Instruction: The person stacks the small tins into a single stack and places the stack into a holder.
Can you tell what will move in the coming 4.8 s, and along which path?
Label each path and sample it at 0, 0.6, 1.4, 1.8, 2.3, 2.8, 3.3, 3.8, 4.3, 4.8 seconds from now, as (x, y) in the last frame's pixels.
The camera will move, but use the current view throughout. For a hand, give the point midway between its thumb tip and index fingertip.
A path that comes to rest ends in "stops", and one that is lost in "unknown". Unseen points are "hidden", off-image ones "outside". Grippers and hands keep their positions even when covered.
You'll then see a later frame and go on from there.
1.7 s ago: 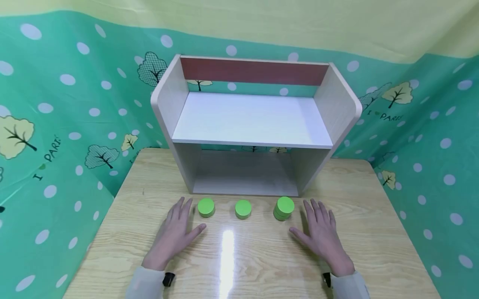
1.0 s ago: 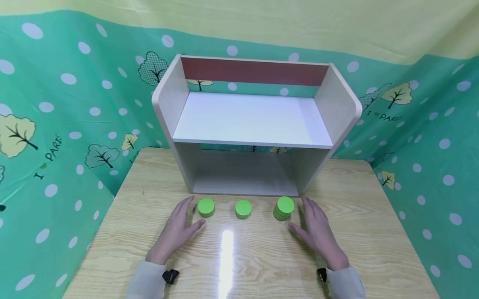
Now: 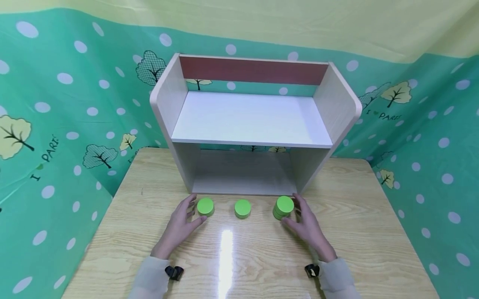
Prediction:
small green tin: (206, 207) (206, 207) (206, 206) (206, 206) (207, 207) (208, 206) (212, 205) (218, 202) (226, 199) (233, 198)

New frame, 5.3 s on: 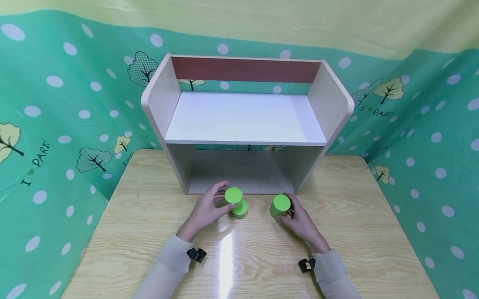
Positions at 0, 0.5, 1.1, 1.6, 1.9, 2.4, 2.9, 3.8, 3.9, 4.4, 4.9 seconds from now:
small green tin: (234, 197) (241, 196) (248, 195) (254, 195) (258, 195) (264, 194) (269, 192) (281, 195) (282, 196) stops
left hand: (228, 195) (236, 195) (243, 195) (251, 194) (256, 193) (261, 191) (267, 190) (279, 193) (280, 193) (282, 195) (284, 196)

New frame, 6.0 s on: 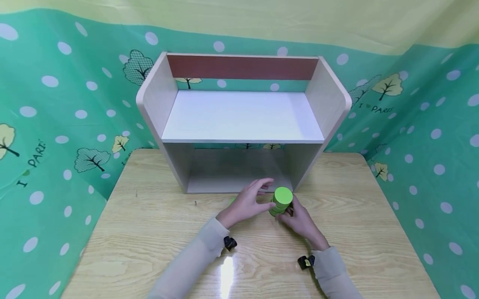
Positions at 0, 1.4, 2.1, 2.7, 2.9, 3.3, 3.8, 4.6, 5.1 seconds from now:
left hand: (272, 193) (241, 196) (234, 201) (232, 205) (232, 206) stops

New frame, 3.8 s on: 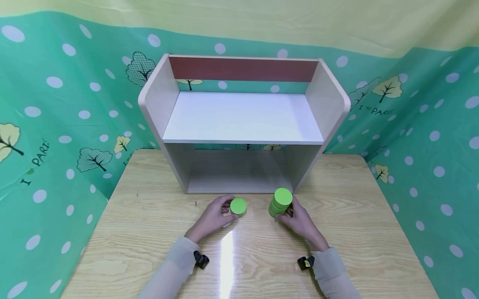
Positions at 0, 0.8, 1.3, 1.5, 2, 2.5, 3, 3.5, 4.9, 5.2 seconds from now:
small green tin: (238, 207) (239, 207) (239, 207) (238, 207) (239, 206) (241, 204) (243, 203) (245, 200) (251, 193) (254, 191)
left hand: (233, 208) (234, 209) (234, 209) (234, 208) (235, 207) (237, 207) (239, 206) (242, 203) (248, 195) (251, 194)

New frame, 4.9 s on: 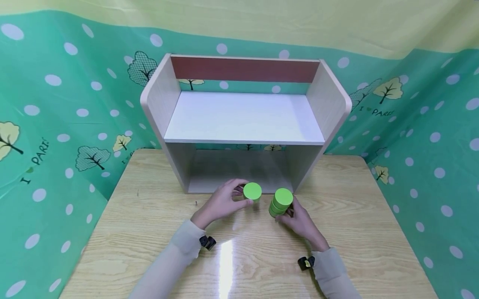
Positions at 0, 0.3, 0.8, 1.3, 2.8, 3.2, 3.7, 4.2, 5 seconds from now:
small green tin: (252, 193) (255, 191) (259, 189) (263, 188) (276, 187) (279, 189) (283, 190) stops
left hand: (249, 195) (252, 194) (256, 191) (260, 190) (274, 189) (277, 190) (281, 191) (284, 193) (279, 192)

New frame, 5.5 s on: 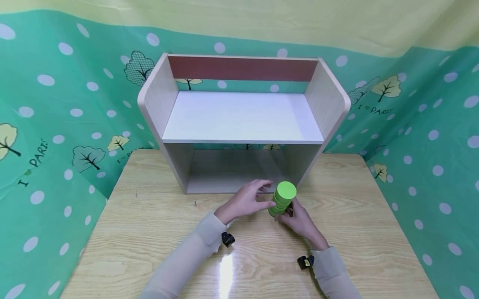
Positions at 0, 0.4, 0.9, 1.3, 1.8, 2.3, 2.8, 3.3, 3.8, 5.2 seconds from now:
left hand: (272, 194) (268, 198) (267, 200) (266, 204) (267, 205) (269, 207) (272, 208) (273, 207) (271, 207) (265, 206)

